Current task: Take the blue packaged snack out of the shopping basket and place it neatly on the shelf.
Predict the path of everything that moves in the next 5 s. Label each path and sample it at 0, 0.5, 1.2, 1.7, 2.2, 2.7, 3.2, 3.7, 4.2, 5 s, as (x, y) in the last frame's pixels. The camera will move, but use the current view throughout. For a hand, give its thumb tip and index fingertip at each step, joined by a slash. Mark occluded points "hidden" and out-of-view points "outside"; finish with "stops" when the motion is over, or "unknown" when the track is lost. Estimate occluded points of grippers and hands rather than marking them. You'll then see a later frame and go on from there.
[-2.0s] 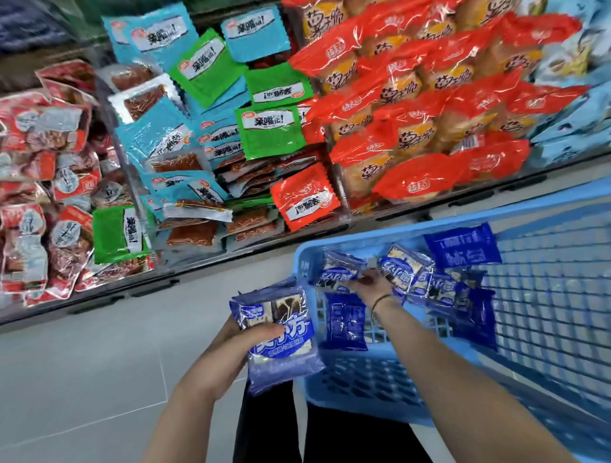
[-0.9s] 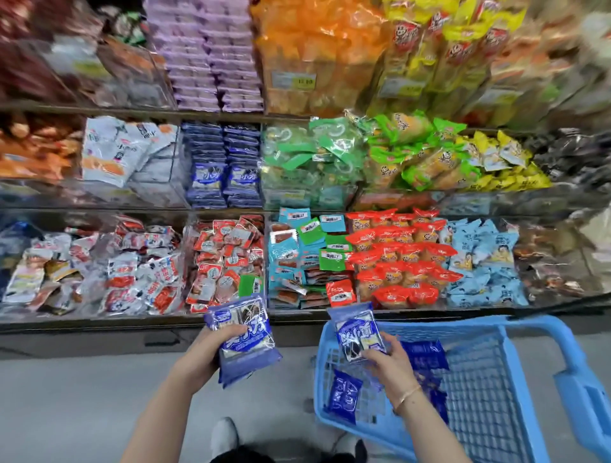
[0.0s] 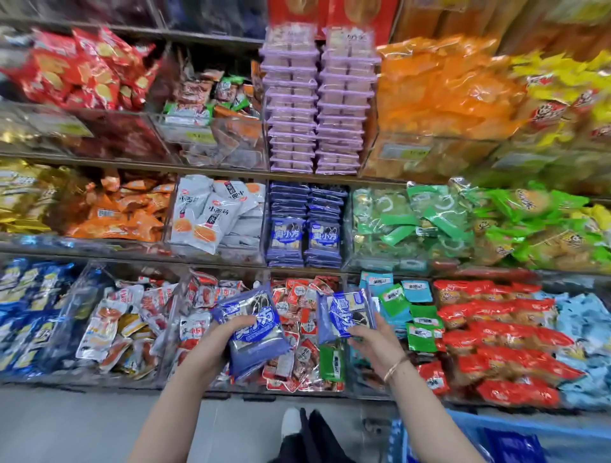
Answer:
stack of blue snack packets: (251, 329) (229, 280) (230, 269) (251, 266) (245, 270) (247, 268) (255, 261) (242, 265) (233, 271) (289, 244)
blue snack packet: (346, 314) (309, 255) (284, 222) (276, 208) (276, 208) (276, 208) (276, 208) (276, 208) hidden hidden
blue snack packet: hidden hidden hidden hidden hidden hidden hidden (277, 242) (286, 223) (287, 221)
left hand: (262, 327)/(262, 314) (237, 273)/(237, 270) (236, 266)/(236, 262) (233, 236)/(248, 251) (236, 255)/(245, 258) (237, 262)/(239, 266) (253, 248)/(247, 248) (239, 250)/(239, 249) (224, 258)/(226, 255) (274, 236)/(266, 240)
right hand: (346, 332)/(358, 309) (315, 250)/(320, 249) (288, 238)/(308, 228) (268, 268)/(271, 272) (326, 242)/(322, 246) (326, 241)/(327, 252) (269, 268)/(277, 270) (292, 256)/(287, 264) (299, 232)/(298, 238) (306, 257)/(303, 262)

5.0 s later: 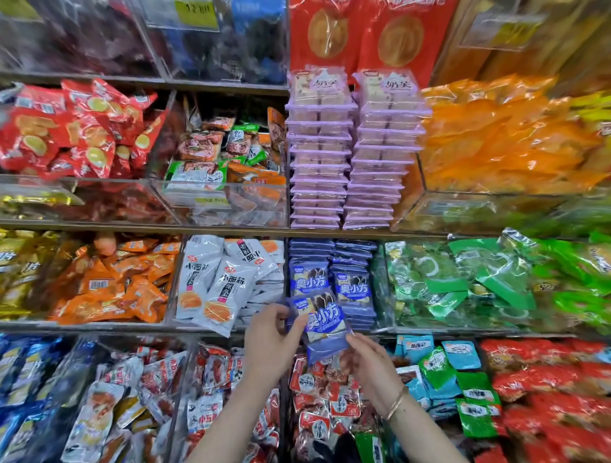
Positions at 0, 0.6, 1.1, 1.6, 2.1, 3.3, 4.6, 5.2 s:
stack of blue snack packets: (321, 323) (356, 282) stops
left hand: (302, 313)/(292, 316) (287, 319)/(279, 319) (297, 378)/(293, 371) outside outside outside outside outside
right hand: (342, 339)/(337, 343) (370, 300)/(361, 302) (380, 367)/(369, 367) outside outside outside outside outside

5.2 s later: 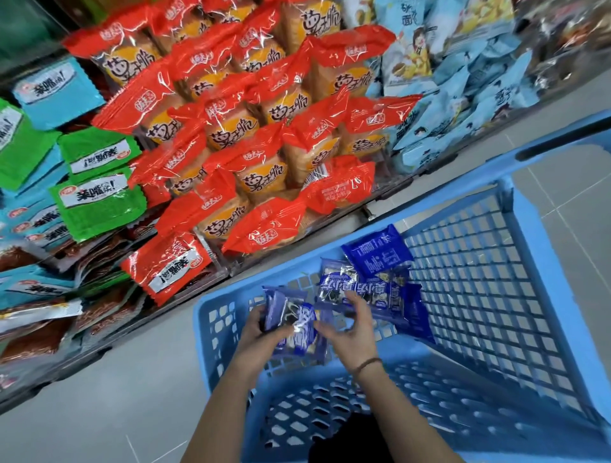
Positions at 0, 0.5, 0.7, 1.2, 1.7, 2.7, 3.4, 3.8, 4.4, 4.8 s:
blue snack packet: (284, 320) (291, 324) (273, 321) (273, 325) (275, 325) outside outside outside outside outside
blue snack packet: (305, 327) (287, 313) (271, 313) (271, 319) (273, 319) outside outside hidden hidden hidden
blue snack packet: (339, 284) (339, 284) (335, 284) (337, 281) (357, 300) (181, 388) hidden hidden hidden hidden
left hand: (295, 325)/(280, 307) (296, 317)/(284, 308) (279, 320)/(268, 305) (280, 325)/(269, 310) (282, 328)/(271, 313) outside unknown
right hand: (315, 320)/(333, 301) (315, 306)/(322, 321) (338, 292)/(335, 301) (341, 289)/(338, 289) (359, 302)/(357, 306) (228, 369)/(225, 369) unknown

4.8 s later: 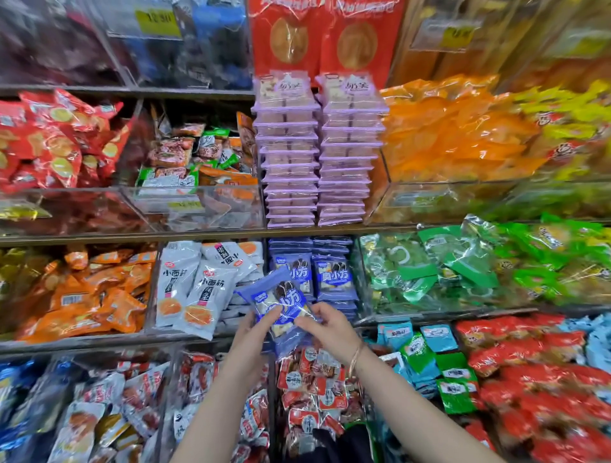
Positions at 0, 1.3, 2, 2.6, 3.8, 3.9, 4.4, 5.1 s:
blue snack packet: (279, 309) (295, 280) (290, 270) (288, 269) hidden hidden hidden hidden
blue snack packet: (281, 305) (336, 270) (336, 270) (336, 270) hidden hidden hidden hidden
left hand: (282, 307)/(274, 302) (277, 320)/(269, 302) (269, 348)/(262, 311) outside outside outside outside outside
right hand: (292, 320)/(302, 318) (306, 290)/(310, 291) (300, 286)/(311, 265) outside outside outside outside outside

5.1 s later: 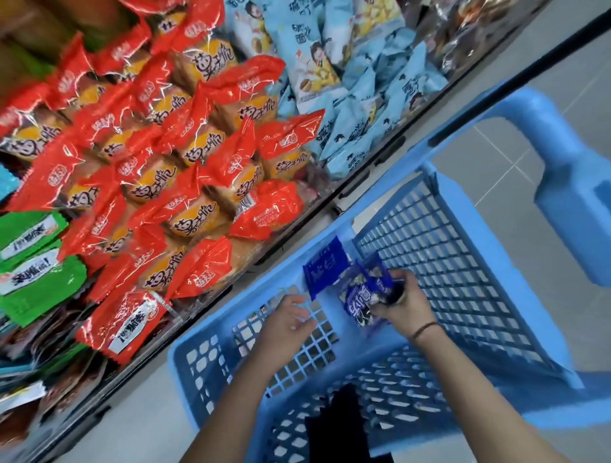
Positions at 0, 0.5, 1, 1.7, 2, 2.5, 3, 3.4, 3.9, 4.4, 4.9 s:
blue snack packet: (326, 266) (326, 266) (326, 266) (327, 274) (323, 286) (345, 282) (329, 317) (297, 338) (287, 333) (280, 347) outside
blue snack packet: (388, 295) (388, 295) (388, 295) (388, 295) (388, 295) (388, 295) (388, 295) (388, 295) (376, 289) (364, 299) outside
blue snack packet: (366, 294) (345, 304) (359, 307) (287, 333) (274, 341) (276, 337) (284, 332) hidden hidden hidden hidden
blue snack packet: (374, 278) (320, 307) (310, 300) (283, 338) (270, 346) (273, 343) (280, 339) hidden hidden hidden hidden
left hand: (317, 316)/(311, 300) (340, 298)/(325, 283) (301, 322)/(300, 316) (291, 346)/(277, 324) (272, 350)/(257, 330) (279, 347)/(265, 333) (289, 331)/(271, 318) (305, 347)/(287, 325) (290, 338)/(278, 323) (286, 350)/(269, 339) outside
right hand: (370, 308)/(386, 277) (354, 325)/(365, 286) (369, 324)/(365, 297) (321, 293)/(339, 263) (338, 283)/(328, 253) (353, 292)/(334, 290) (349, 330)/(353, 319) (326, 332)/(326, 331) (378, 303)/(388, 287) (365, 295)/(371, 277) outside

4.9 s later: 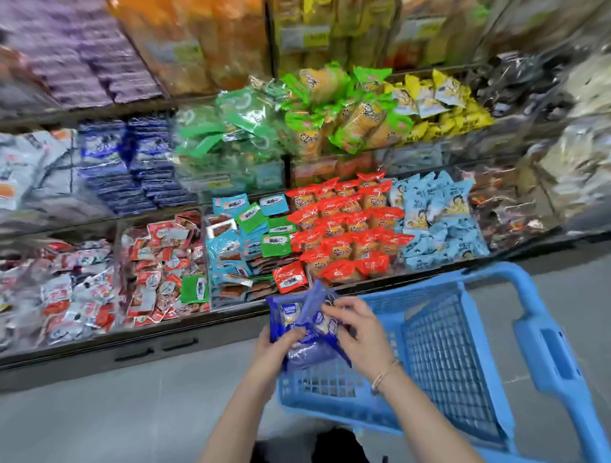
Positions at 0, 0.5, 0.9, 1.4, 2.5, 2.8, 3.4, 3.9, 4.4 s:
blue snack packet: (299, 329) (121, 328) (90, 281) (51, 201) (52, 172) (75, 143) (81, 139) (58, 124) (58, 124)
blue snack packet: (324, 320) (162, 322) (150, 262) (129, 161) (111, 129) (111, 129) (111, 129) (111, 129) hidden
blue snack packet: hidden hidden hidden hidden hidden (47, 184) (37, 184) (46, 158) (132, 138)
blue snack packet: hidden hidden hidden hidden hidden (51, 189) (41, 189) (48, 166) (60, 167)
left hand: (310, 334)/(296, 326) (122, 333)/(135, 318) (91, 286)/(103, 279) (50, 201)/(63, 202) (49, 169)/(77, 176) (35, 175)/(49, 185) (30, 180)/(44, 185) (48, 156)/(47, 159) (44, 159)/(50, 161)
right hand: (340, 330)/(320, 310) (173, 326)/(175, 327) (177, 273)/(167, 270) (139, 176)/(145, 180) (72, 176)/(91, 185) (87, 152)/(102, 159) (97, 159)/(117, 134) (57, 167)/(75, 171) (145, 145)/(148, 149)

